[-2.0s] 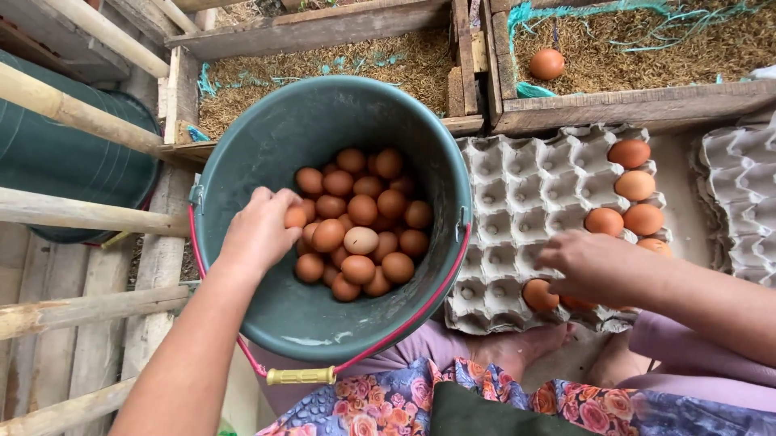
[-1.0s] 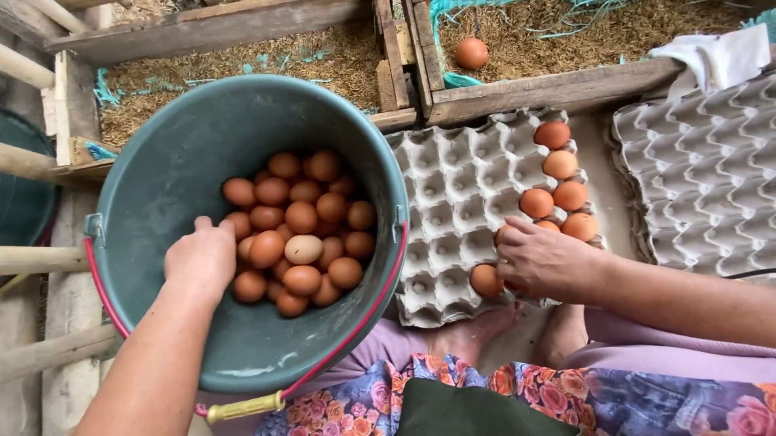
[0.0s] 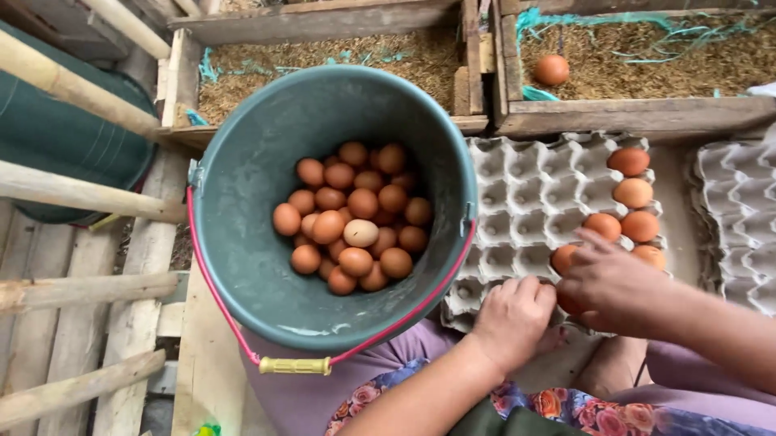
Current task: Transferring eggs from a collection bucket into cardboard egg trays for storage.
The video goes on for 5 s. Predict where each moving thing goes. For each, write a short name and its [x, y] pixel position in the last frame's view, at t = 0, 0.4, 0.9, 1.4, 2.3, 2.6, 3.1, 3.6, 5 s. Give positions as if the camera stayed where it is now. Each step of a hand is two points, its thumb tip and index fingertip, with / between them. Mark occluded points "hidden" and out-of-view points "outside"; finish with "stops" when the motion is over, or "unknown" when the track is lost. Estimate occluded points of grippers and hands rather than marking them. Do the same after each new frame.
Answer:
brown egg: [428, 268] [326, 240] hidden hidden hidden hidden hidden hidden hidden
brown egg: [570, 300] [425, 269] [342, 256] [340, 256] hidden hidden hidden hidden hidden
brown egg: [565, 259] [565, 259] [565, 259] [565, 259] [610, 271] [636, 278] [364, 240] hidden hidden
brown egg: [601, 228] [601, 228] [601, 228] [601, 228] [592, 231] [597, 230] [397, 210] hidden hidden
left hand: [559, 334]/[542, 301] [323, 264]/[320, 227] [311, 272]/[317, 257] [317, 292]/[319, 254] [571, 260]/[583, 255] [657, 277]/[648, 281] [361, 262]/[360, 226] [368, 258]/[358, 228] [651, 182]/[651, 184]
right hand: [576, 308]/[577, 304] [443, 286]/[407, 243] [349, 278]/[343, 280] [349, 279]/[346, 286] [595, 227]/[595, 221] [606, 239]/[601, 236] [412, 220]/[401, 209] [372, 223]/[379, 215] [637, 167]/[616, 151]

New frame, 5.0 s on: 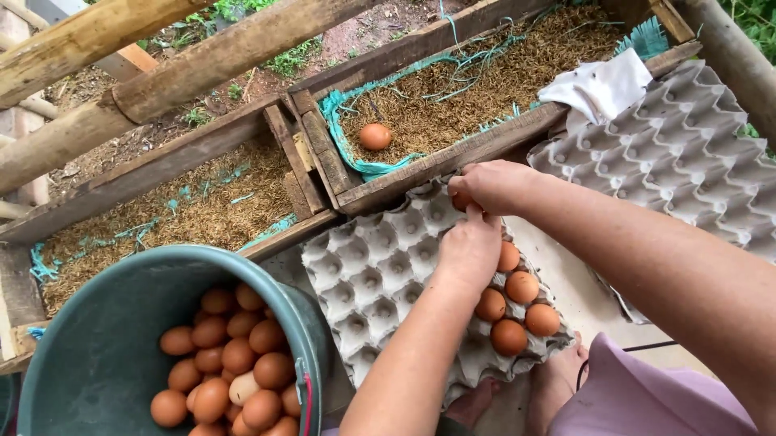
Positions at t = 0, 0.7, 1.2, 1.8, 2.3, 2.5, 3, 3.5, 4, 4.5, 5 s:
dark brown egg: [462, 197] [463, 203] [189, 354] hidden hidden hidden hidden hidden hidden hidden hidden
light brown egg: hidden [378, 359] [163, 372] [159, 378] [162, 380] stops
brown egg: [506, 256] [506, 256] [506, 256] [506, 256] [506, 256] [505, 258] [503, 265] [506, 257] [208, 358] hidden hidden
brown egg: [489, 304] [489, 304] [489, 304] [489, 304] [489, 304] [489, 304] [488, 302] [332, 310] [169, 319] [187, 312] [177, 315]
left hand: [487, 226]/[487, 229] [336, 430]/[337, 376] [160, 388]/[141, 364] [150, 405]/[149, 385] [128, 402]/[116, 378] outside [500, 337]/[500, 332] [506, 330]/[501, 316] [152, 360]/[128, 326] [153, 353]/[153, 316] [129, 331]/[140, 334]
right hand: [476, 208]/[453, 199] [464, 218]/[467, 206] [200, 372]/[167, 361] [184, 337]/[192, 334] [181, 343]/[194, 336] [243, 328]/[245, 322] [512, 271]/[509, 279] [509, 274]/[503, 269] [197, 406]/[154, 384] [186, 389]/[172, 389] [162, 394]/[157, 392]

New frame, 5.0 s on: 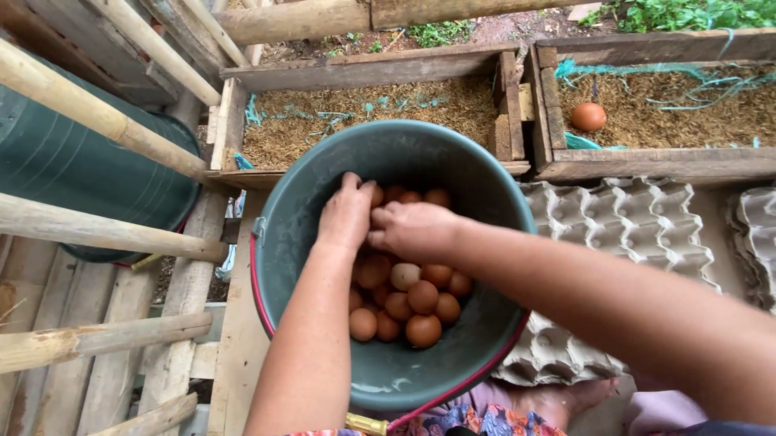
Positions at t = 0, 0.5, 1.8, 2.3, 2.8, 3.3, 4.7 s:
brown egg: [698, 316] [698, 316] [409, 307] [360, 327] hidden hidden hidden
brown egg: [664, 352] [664, 352] [332, 250] [350, 250] [348, 261] hidden hidden
brown egg: [718, 352] [718, 352] hidden hidden hidden [726, 353] [406, 331]
left hand: [372, 181]/[365, 190] [686, 371]/[644, 308] [343, 267]/[338, 233] [346, 270]/[351, 238] [352, 291]/[352, 249] [702, 391]/[688, 370] [404, 352]/[424, 311]
right hand: [383, 241]/[376, 238] [648, 248]/[621, 233] [424, 328]/[402, 300] [365, 313]/[360, 308] [402, 307]/[399, 303] [679, 327]/[691, 316] [650, 306]/[630, 285]

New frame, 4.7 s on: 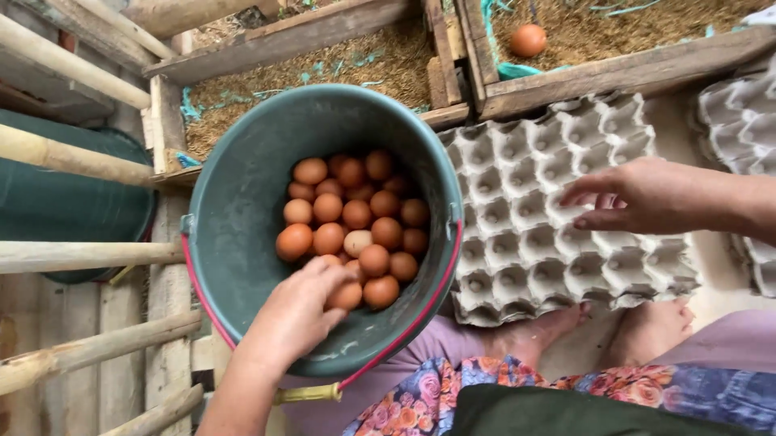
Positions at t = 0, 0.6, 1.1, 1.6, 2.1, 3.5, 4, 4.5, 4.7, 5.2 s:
cardboard egg tray: [558, 208] [538, 210] [612, 187] outside outside outside stops
brown egg: [343, 294] [362, 299] hidden hidden hidden hidden hidden hidden hidden hidden
brown egg: hidden hidden hidden [471, 266] [471, 266] [471, 266] [471, 266] [474, 254] [480, 275] [304, 177]
brown egg: hidden hidden hidden [520, 206] [520, 206] [520, 206] [518, 203] [519, 201] [521, 194] [393, 184]
left hand: [341, 315]/[356, 273] [365, 290]/[356, 257] [539, 343]/[570, 285] [621, 299]/[676, 241] [580, 248]/[587, 222] [493, 243]/[447, 233] [489, 277]/[450, 251] [473, 301]/[450, 288] [497, 288]/[476, 288] [322, 189]/[293, 155]
right hand: [577, 226]/[562, 209] [584, 233]/[586, 211] [653, 225]/[653, 217] outside outside [562, 213]/[550, 198] [525, 213]/[523, 199] [515, 211]/[516, 203] [511, 199]/[514, 195] [400, 204]/[387, 180]

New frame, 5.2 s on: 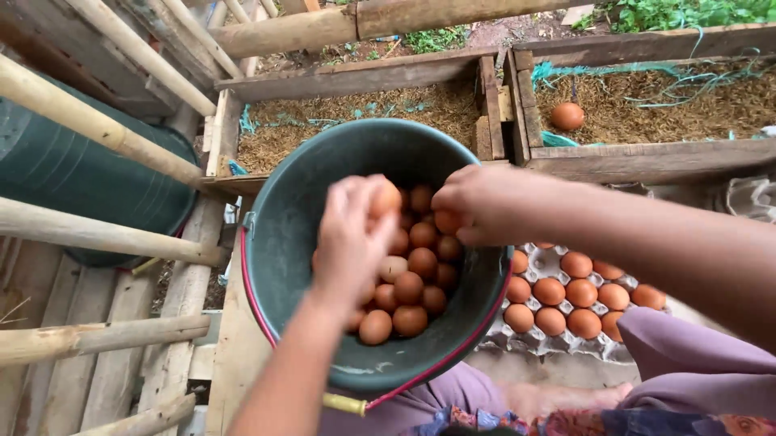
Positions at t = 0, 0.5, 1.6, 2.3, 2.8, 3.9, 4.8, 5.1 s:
brown egg: [383, 199] [379, 180] stops
brown egg: [519, 317] [519, 317] [519, 317] [546, 340] [580, 368] [355, 205] hidden hidden
brown egg: [548, 291] [548, 291] [548, 291] [548, 289] [575, 254] [395, 202] hidden hidden
brown egg: [517, 289] [517, 289] [517, 289] [517, 289] [517, 289] [517, 289] [517, 289] [533, 301]
left hand: [394, 213]/[379, 178] [383, 193]/[379, 166] [393, 154]/[387, 130] [538, 316]/[538, 321] [642, 392]/[583, 373] [357, 220]/[355, 192] [577, 329]/[591, 311] [544, 289]/[541, 295]
right hand: [460, 238]/[451, 215] [444, 237]/[442, 221] [519, 214]/[515, 205] [586, 322]/[552, 308] [581, 271]/[564, 262] [413, 229]/[403, 220] [618, 286]/[587, 276] [604, 304]/[586, 303]

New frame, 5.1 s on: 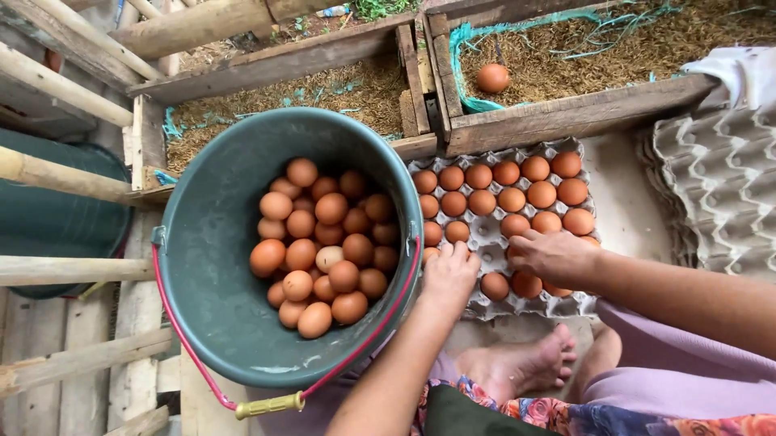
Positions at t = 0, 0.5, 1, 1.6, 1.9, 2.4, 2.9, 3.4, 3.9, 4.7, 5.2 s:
brown egg: [467, 269] [489, 296] [309, 241] [314, 250] [318, 249] hidden hidden hidden hidden hidden hidden
brown egg: [517, 253] [518, 258] [391, 194] hidden hidden hidden hidden hidden hidden hidden hidden
brown egg: [495, 286] [495, 286] [495, 286] [495, 286] [495, 286] [495, 286] [498, 282] [369, 284] [268, 254] hidden hidden
brown egg: [514, 226] [514, 226] [514, 226] [514, 226] [514, 226] [514, 226] [511, 224] [513, 218] [360, 280] hidden hidden
left hand: [471, 259]/[469, 265] [472, 315]/[483, 305] [305, 261]/[299, 231] [304, 270]/[305, 240] [311, 266]/[310, 236] [514, 347]/[493, 346] [501, 290]/[503, 289] [332, 336]/[345, 290] [259, 305]/[258, 282] [298, 272]/[277, 266] [436, 272]/[433, 264]
right hand: [539, 263]/[521, 265] [525, 265]/[516, 264] [412, 222]/[381, 203] [370, 244]/[361, 245] [352, 242]/[356, 249] [480, 178]/[484, 185] [524, 235]/[510, 233] [514, 231]/[514, 226] [368, 302]/[345, 272] [332, 284]/[346, 262] [526, 214]/[510, 211]

